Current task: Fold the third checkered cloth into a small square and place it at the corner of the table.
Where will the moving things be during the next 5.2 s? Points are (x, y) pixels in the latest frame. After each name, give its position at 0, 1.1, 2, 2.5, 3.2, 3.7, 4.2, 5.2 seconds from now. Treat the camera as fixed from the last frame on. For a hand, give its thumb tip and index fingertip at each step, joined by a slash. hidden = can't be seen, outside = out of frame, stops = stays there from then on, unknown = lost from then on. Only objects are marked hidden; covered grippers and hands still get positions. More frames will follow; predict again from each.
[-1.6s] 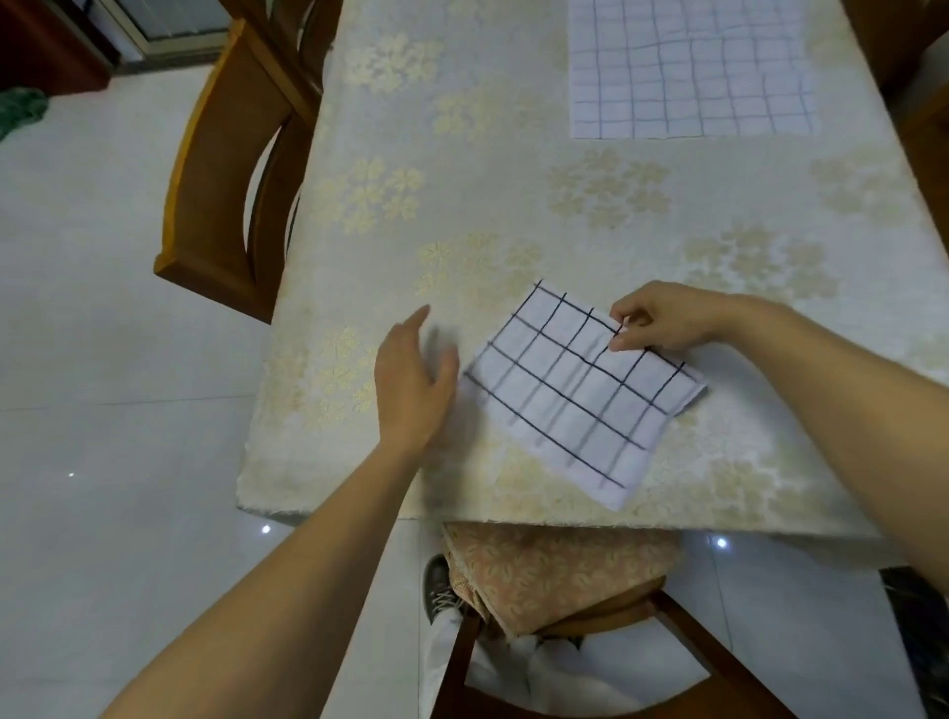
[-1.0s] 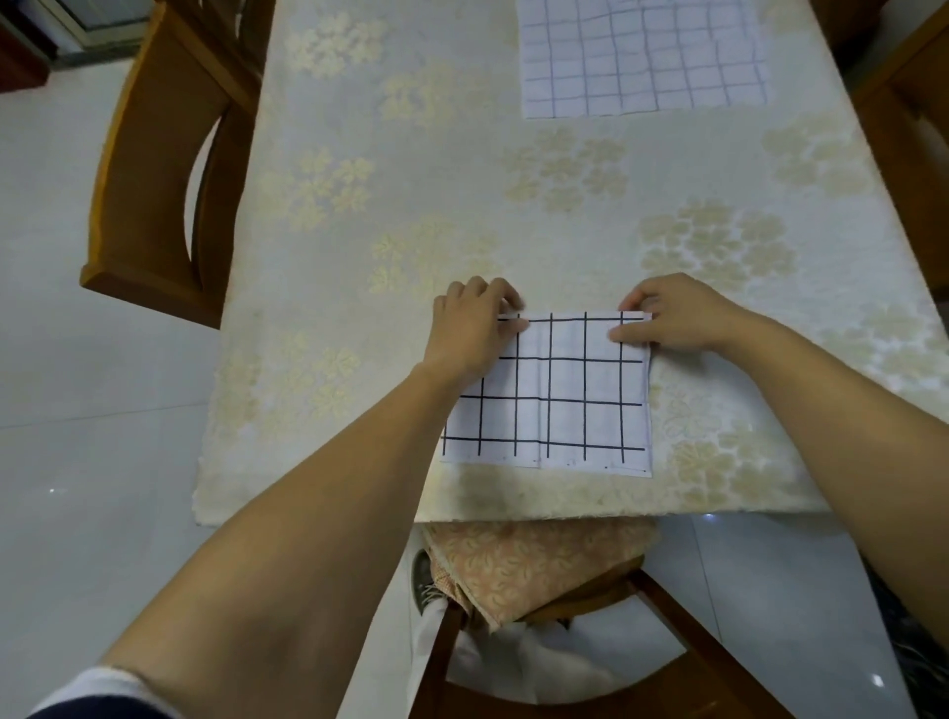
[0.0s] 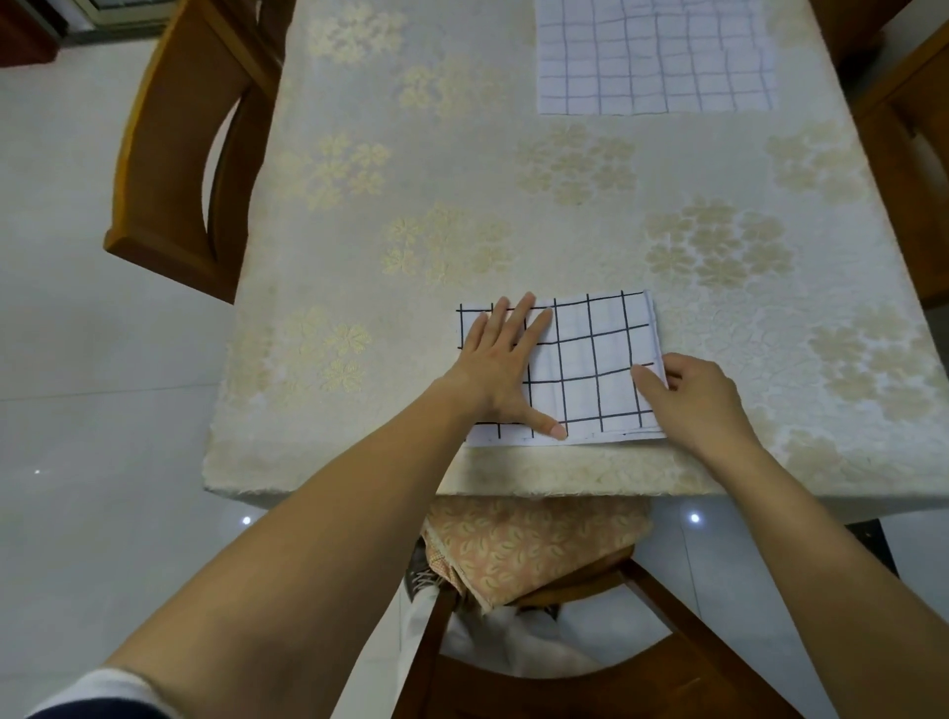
white checkered cloth: (562, 369) (503, 377) (504, 375) (503, 375) (507, 374) (503, 395) (550, 364) (539, 362)
left hand: (559, 432)/(542, 308) (465, 376)/(451, 315) (472, 389)/(450, 318) (474, 383)/(447, 313) (513, 334)/(507, 279) (524, 372)/(551, 334) (524, 312)/(510, 316) (519, 345)/(513, 300)
right hand: (636, 366)/(636, 392) (520, 366)/(519, 324) (536, 415)/(532, 302) (533, 450)/(531, 325) (531, 372)/(574, 313) (527, 389)/(568, 369) (593, 333)/(606, 327) (550, 344)/(562, 300)

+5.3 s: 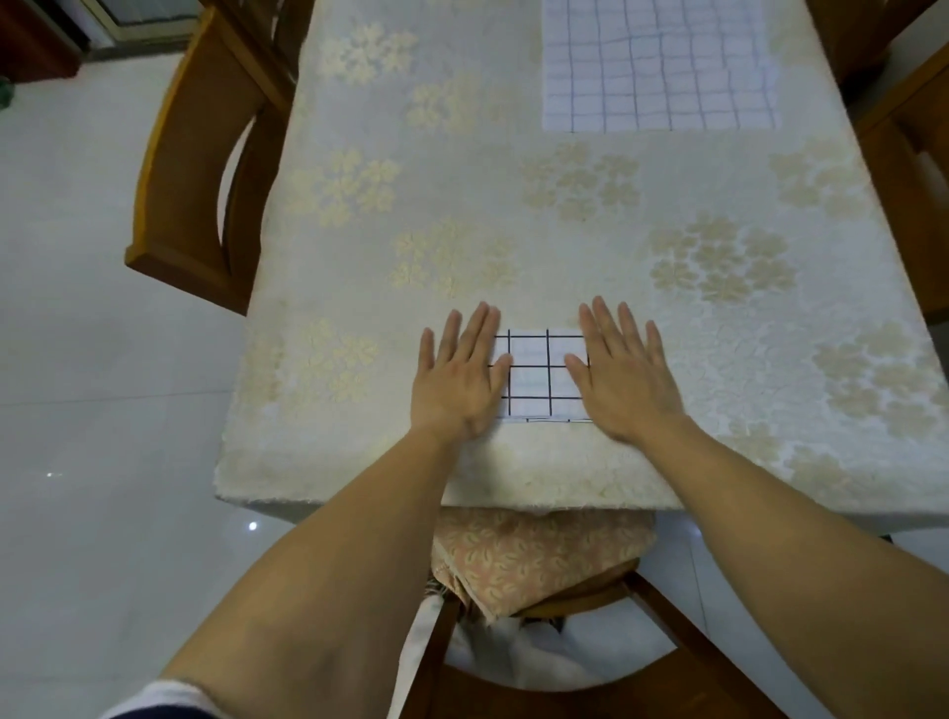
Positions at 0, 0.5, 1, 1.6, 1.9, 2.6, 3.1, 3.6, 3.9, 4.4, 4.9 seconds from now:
white checkered cloth: (541, 375) (558, 376) (353, 412) outside outside outside outside outside outside outside outside
left hand: (505, 355)/(493, 309) (531, 357)/(513, 322) (283, 376)/(309, 377) outside outside outside outside outside outside outside outside
right hand: (571, 353)/(589, 306) (572, 355)/(578, 322) (410, 364)/(418, 366) outside outside outside outside outside outside outside outside

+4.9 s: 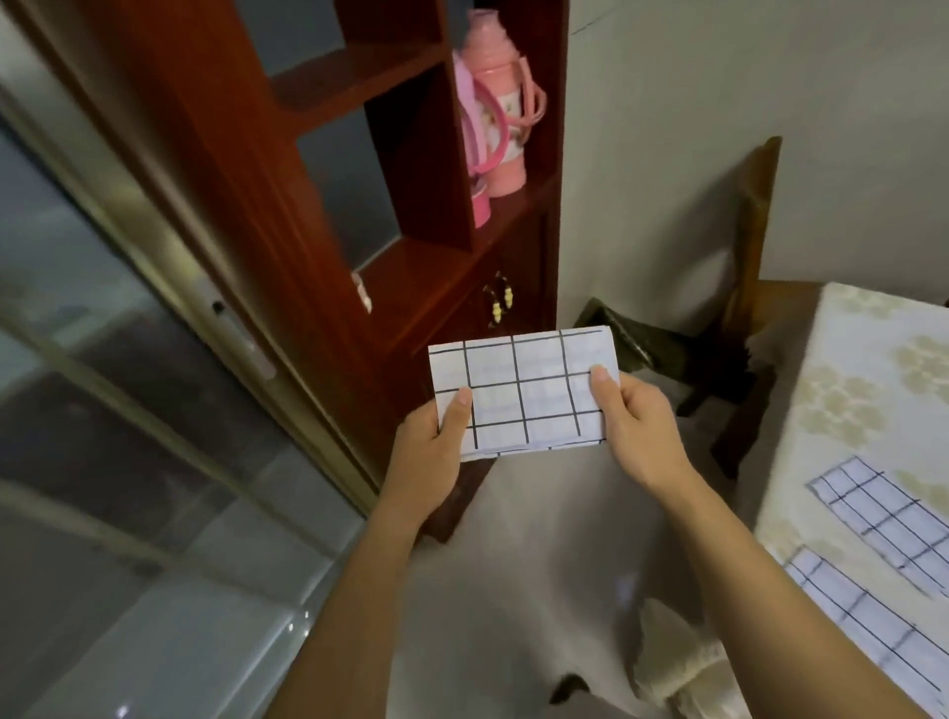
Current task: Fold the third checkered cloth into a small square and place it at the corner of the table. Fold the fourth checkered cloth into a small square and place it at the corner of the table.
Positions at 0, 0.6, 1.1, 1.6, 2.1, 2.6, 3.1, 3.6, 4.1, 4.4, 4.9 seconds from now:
white checkered cloth: (525, 393) (703, 255) (854, 253) outside outside (928, 433) (923, 438) (930, 437) (933, 444) (929, 438) (921, 433)
left hand: (466, 393)/(488, 392) (660, 229)/(666, 257) (822, 214)/(831, 232) outside outside outside outside outside (899, 422)/outside (886, 420)/outside outside
right hand: (596, 372)/(568, 394) (776, 249)/(742, 268) (921, 264)/(876, 294) outside outside/(939, 406) (892, 415)/(862, 412) (885, 418)/(859, 409) (927, 412)/outside (906, 402)/(940, 457) (914, 383)/(944, 452) outside

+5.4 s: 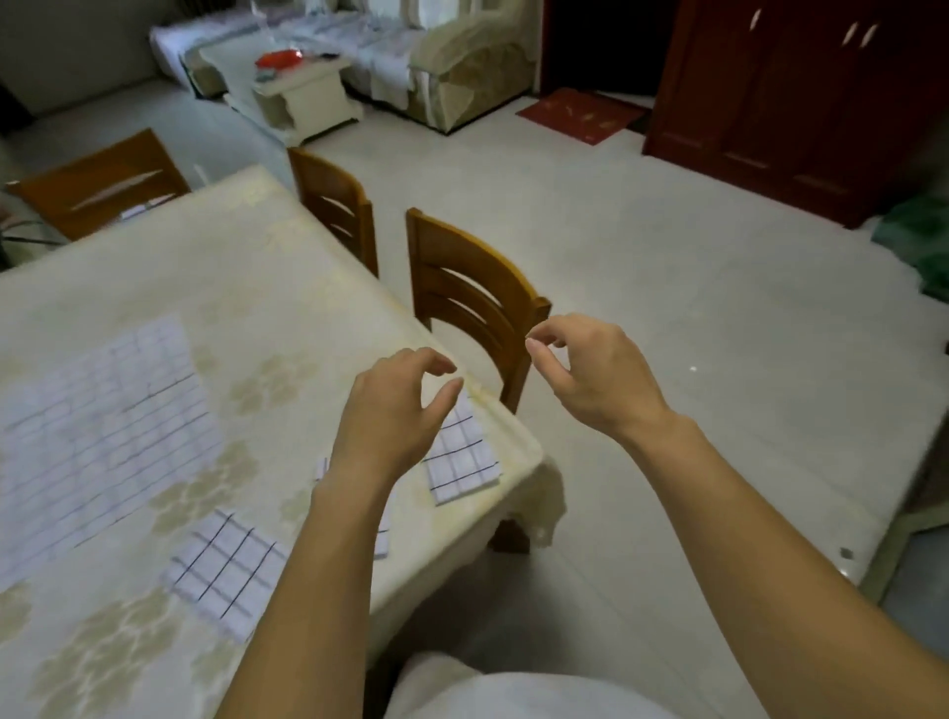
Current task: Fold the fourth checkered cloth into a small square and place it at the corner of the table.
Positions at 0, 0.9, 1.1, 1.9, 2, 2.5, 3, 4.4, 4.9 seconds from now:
left hand: (457, 376)/(450, 365) (601, 171)/(588, 174) (589, 138)/(575, 143) (468, 85)/(461, 93) (456, 86)/(449, 94) (370, 54)/(364, 61) (284, 50)/(280, 57) (46, 66)/(47, 75) outside
right hand: (527, 341)/(527, 339) (648, 155)/(641, 165) (630, 122)/(624, 132) (492, 67)/(490, 77) (478, 70)/(476, 80) (382, 47)/(382, 57) (296, 35)/(294, 42) (43, 55)/(44, 60) outside

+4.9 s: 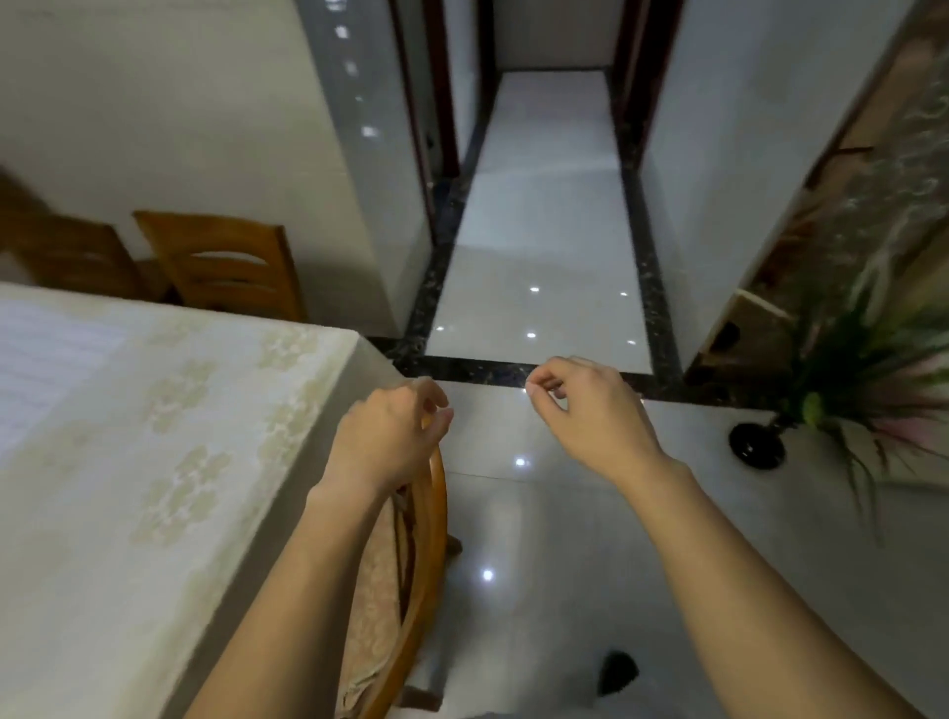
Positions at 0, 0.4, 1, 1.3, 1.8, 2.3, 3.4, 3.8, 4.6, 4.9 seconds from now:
white checkered cloth: (45, 363) (45, 363) (45, 363) (45, 363) (45, 363) (45, 363) (8, 435) (65, 502) (177, 457) (177, 457)
left hand: (451, 402)/(445, 398) (398, 339)/(392, 344) (271, 294)/(270, 306) (244, 276)/(229, 288) (188, 309)/(185, 324) (124, 342)/(89, 354) (111, 415)/(69, 449) (186, 406)/(167, 433) (146, 426)/(105, 449) (109, 463)/(67, 489)
right hand: (534, 388)/(530, 390) (454, 299)/(455, 305) (299, 257)/(298, 261) (252, 243)/(244, 250) (182, 274)/(182, 283) (127, 299)/(120, 307) (99, 409)/(80, 404) (121, 475)/(86, 449) (151, 419)/(115, 423) (120, 403)/(92, 404)

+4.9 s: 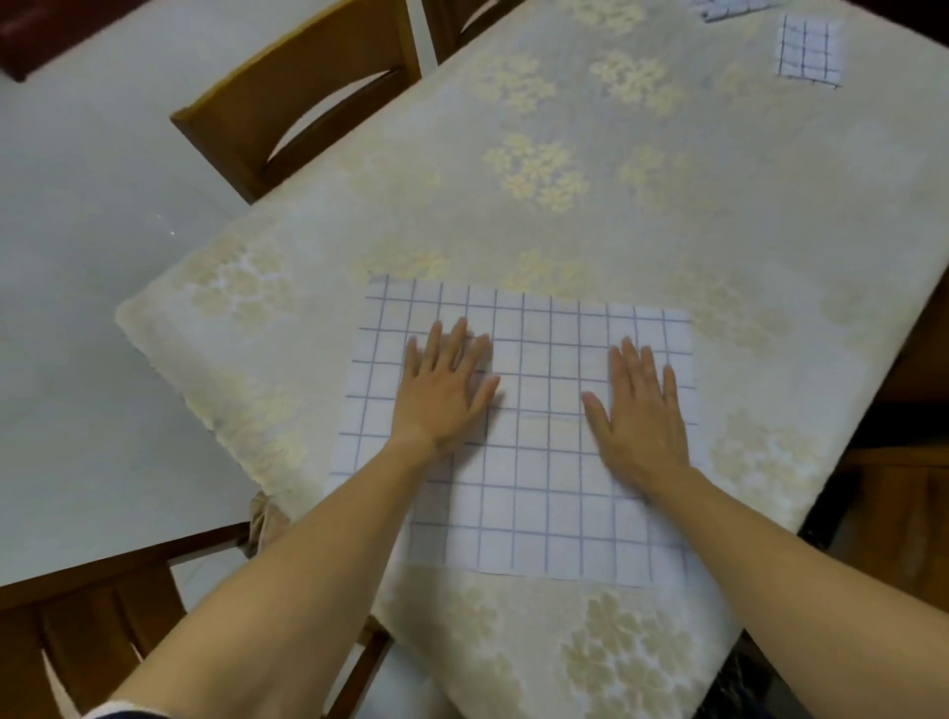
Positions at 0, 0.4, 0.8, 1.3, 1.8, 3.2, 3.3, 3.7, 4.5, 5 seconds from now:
white checkered cloth: (519, 424) (524, 423) (515, 418) (519, 420) (522, 416) (586, 398) (586, 400) (556, 399) (483, 398) (483, 396)
left hand: (491, 375)/(481, 329) (456, 313)/(443, 274) (493, 412)/(485, 365) (472, 471)/(458, 418) (498, 414)/(490, 365) (576, 434)/(561, 329) (574, 440)/(561, 329) (528, 356)/(505, 297) (389, 358)/(392, 318) (410, 370)/(396, 319)
right hand: (589, 390)/(616, 347) (558, 336)/(583, 297) (501, 431)/(522, 385) (499, 488)/(519, 434) (529, 421)/(549, 373) (770, 358)/(760, 403) (770, 343)/(771, 397) (610, 301)/(600, 327) (423, 391)/(445, 326) (416, 399)/(442, 327)

